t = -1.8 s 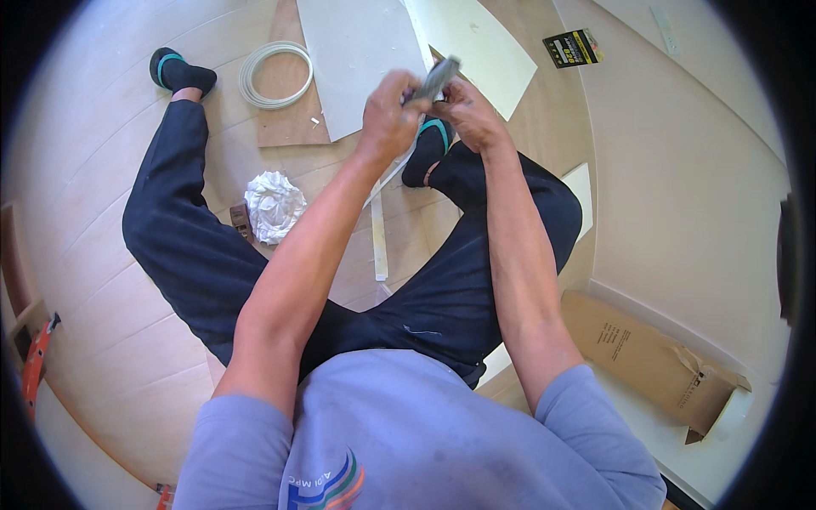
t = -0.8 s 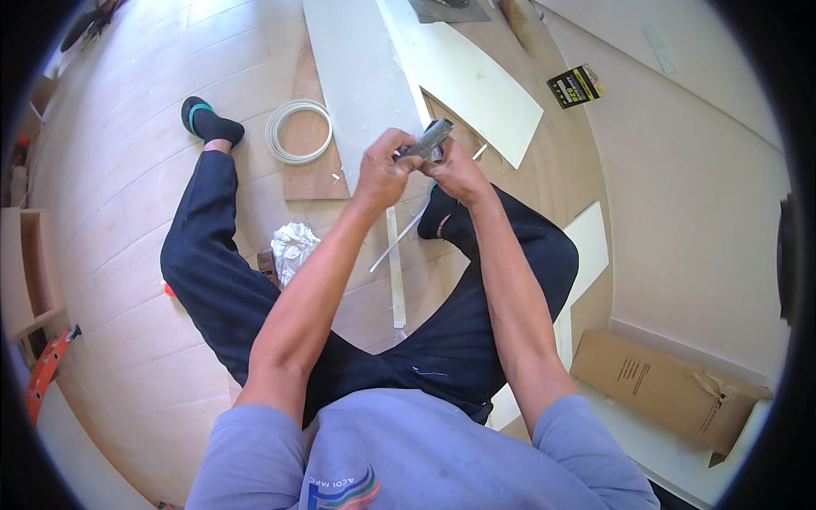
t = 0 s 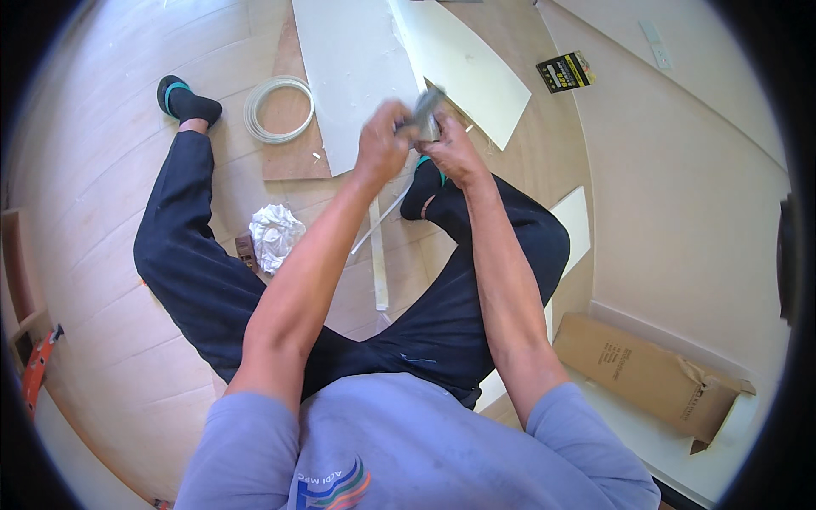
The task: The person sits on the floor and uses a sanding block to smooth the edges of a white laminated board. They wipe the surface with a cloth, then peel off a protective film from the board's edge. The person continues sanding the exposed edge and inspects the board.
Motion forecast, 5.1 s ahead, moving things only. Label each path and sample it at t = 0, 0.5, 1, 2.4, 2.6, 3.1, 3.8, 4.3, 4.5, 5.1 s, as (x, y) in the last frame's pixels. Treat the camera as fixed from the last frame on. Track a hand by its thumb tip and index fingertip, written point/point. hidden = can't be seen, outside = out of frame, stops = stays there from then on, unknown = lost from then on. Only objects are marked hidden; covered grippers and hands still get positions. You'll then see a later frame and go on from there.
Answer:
dark grey sanding block: (421, 111) (418, 116) (431, 112) (408, 41) (421, 95) (413, 113) (421, 64) (428, 98) (425, 55) (427, 36)
white laminated board: (356, 57) (358, 66) (359, 70) (342, 44) (353, 47) (361, 41) (357, 44) (358, 48) (353, 46) (350, 42)
left hand: (411, 123)/(406, 109) (412, 128)/(405, 113) (424, 125)/(419, 110) (409, 61)/(402, 48) (413, 104)/(408, 89) (407, 120)/(403, 108) (413, 82)/(409, 66) (415, 115)/(416, 96) (415, 71)/(414, 58) (422, 48)/(415, 36)
right hand: (411, 149)/(416, 102) (412, 149)/(420, 105) (423, 147)/(432, 107) (410, 133)/(419, 101) (414, 133)/(424, 105) (416, 129)/(427, 104) (425, 132)/(432, 103) (421, 126)/(430, 98) (420, 130)/(431, 105) (415, 128)/(428, 104)

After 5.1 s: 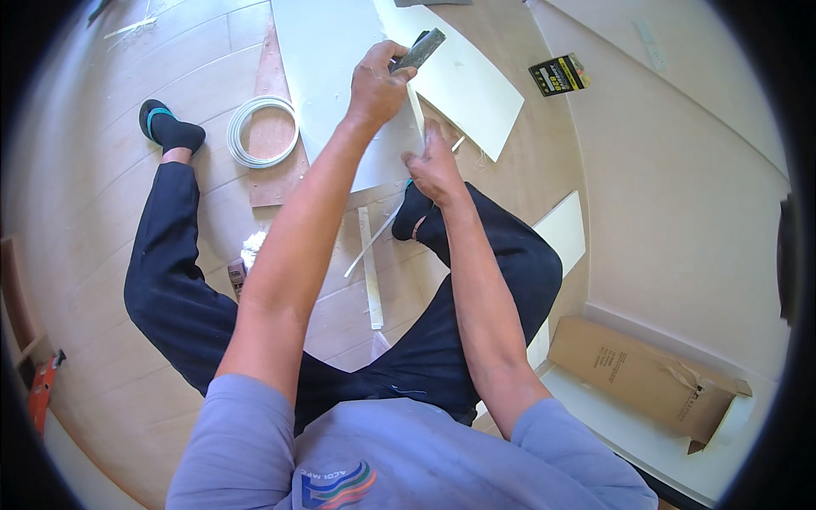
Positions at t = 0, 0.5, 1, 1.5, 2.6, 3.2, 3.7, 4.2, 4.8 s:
dark grey sanding block: (416, 54) (409, 76) (371, 120) (361, 107) (375, 86) (380, 101) (384, 97) (387, 117) (403, 101)
white laminated board: (333, 61) (334, 56) (334, 42) (342, 41) (348, 50) (346, 47) (347, 52) (347, 52) (354, 62)
left hand: (411, 68)/(403, 54) (401, 92)/(397, 77) (352, 103)/(369, 91) (361, 94)/(355, 85) (381, 110)/(369, 95) (386, 125)/(377, 113) (394, 121)/(384, 107) (394, 137)/(380, 124) (406, 125)/(396, 110)
right hand: (404, 153)/(418, 125) (406, 151)/(420, 121) (411, 150)/(420, 124) (408, 150)/(417, 123) (416, 146)/(424, 113) (420, 145)/(426, 108) (423, 144)/(429, 105) (424, 152)/(426, 104) (423, 170)/(426, 116)

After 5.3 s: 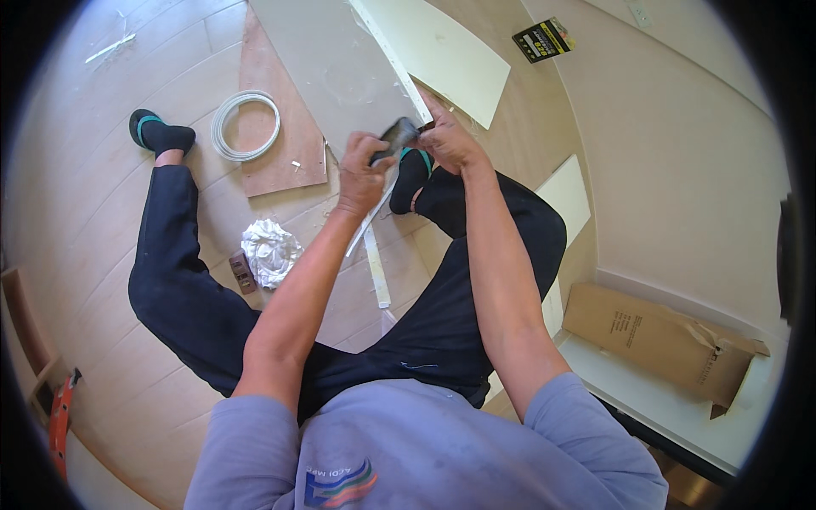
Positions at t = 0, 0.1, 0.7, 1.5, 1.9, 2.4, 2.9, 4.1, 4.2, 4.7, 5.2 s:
dark grey sanding block: (393, 140) (367, 137) (282, 185) (295, 154) (392, 36) (376, 25) (378, 23) (391, 43) (393, 67) (349, 75) (361, 100)
white laminated board: (339, 51) (339, 56) (337, 63) (332, 56) (321, 47) (316, 44) (316, 43) (325, 47) (325, 39) (314, 32) (327, 25)
left hand: (392, 157)/(383, 144) (369, 156)/(358, 143) (293, 198)/(277, 191) (308, 165)/(292, 159) (404, 45)/(393, 31) (387, 40)/(372, 26) (383, 38)/(372, 25) (407, 51)/(405, 31) (401, 76)/(402, 59) (324, 59)/(337, 49) (348, 79)/(362, 67)
right hand: (409, 140)/(406, 87) (414, 138)/(409, 89) (413, 83)/(424, 89) (406, 47)/(408, 49) (406, 110)/(408, 62) (410, 110)/(409, 64) (409, 111)/(409, 63) (410, 113)/(412, 69) (411, 110)/(412, 65) (403, 107)/(405, 60) (387, 79)/(389, 73)

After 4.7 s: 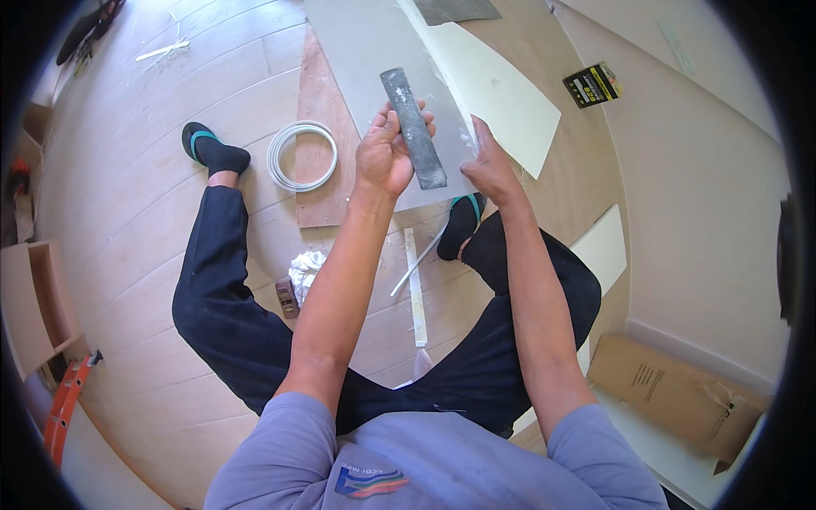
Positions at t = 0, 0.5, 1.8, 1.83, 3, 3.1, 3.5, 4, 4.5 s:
dark grey sanding block: (413, 129) (423, 155) (462, 126) (456, 116) (464, 77) (466, 83) (460, 86) (466, 82) (461, 68)
white laminated board: (379, 76) (394, 75) stops
left hand: (389, 110)/(402, 99) (412, 132)/(425, 121) (454, 139)/(459, 119) (451, 127)/(455, 108) (463, 88)/(460, 68) (466, 94)/(463, 74) (454, 101)/(456, 82) (459, 96)/(460, 75) (455, 82)/(455, 63)
right hand: (462, 165)/(466, 115) (450, 139)/(452, 130) (461, 158)/(476, 121) (461, 159)/(476, 121) (466, 159)/(484, 124) stops

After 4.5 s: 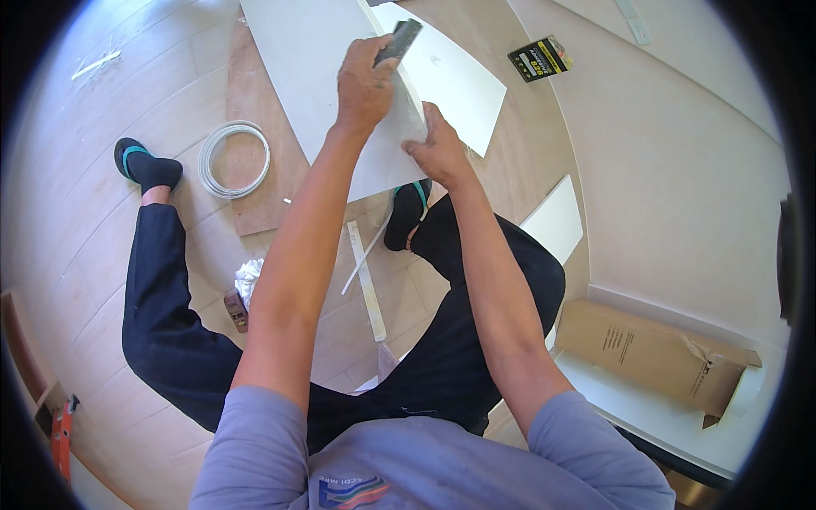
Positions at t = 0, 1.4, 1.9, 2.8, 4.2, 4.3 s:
dark grey sanding block: (395, 46) (312, 48) (363, 88) (392, 90) (385, 41) (384, 48)
white laminated board: (321, 66) (307, 44) (317, 43) (316, 47) (310, 69) (308, 68)
left hand: (390, 61)/(389, 40) (312, 54)/(305, 46) (360, 105)/(356, 94) (383, 101)/(383, 88) (386, 60)/(382, 44) (388, 65)/(385, 49)
right hand: (406, 143)/(422, 104) (396, 148)/(415, 120) (393, 149)/(412, 120) (395, 146)/(416, 117) stops

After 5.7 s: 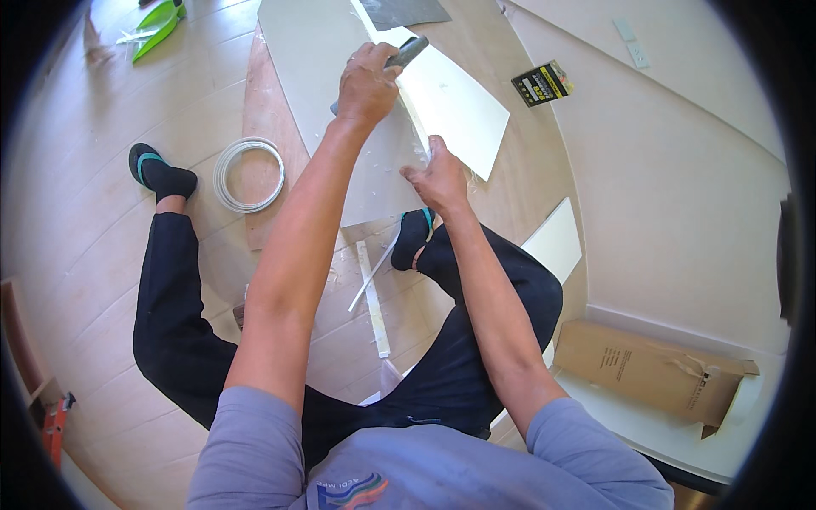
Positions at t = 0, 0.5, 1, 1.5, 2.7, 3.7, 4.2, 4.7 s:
dark grey sanding block: (389, 66) (387, 63) (399, 65) (394, 64) (306, 216) hidden hidden hidden
white laminated board: (331, 87) (333, 88) (334, 89) (335, 89) (356, 77) (512, 370) (408, 297) (460, 181)
left hand: (394, 70)/(393, 56) (388, 82)/(383, 66) (400, 81)/(396, 67) (394, 82)/(387, 68) (298, 119)/(319, 121) (372, 418)/(383, 377) (432, 443)/(410, 407) (244, 292)/(233, 279)
right hand: (405, 170)/(427, 145) (413, 176)/(420, 136) (415, 177)/(426, 137) (417, 178)/(428, 137) (442, 88)/(447, 84) (683, 343)/(670, 282) (597, 267)/(575, 243) (591, 240)/(593, 253)

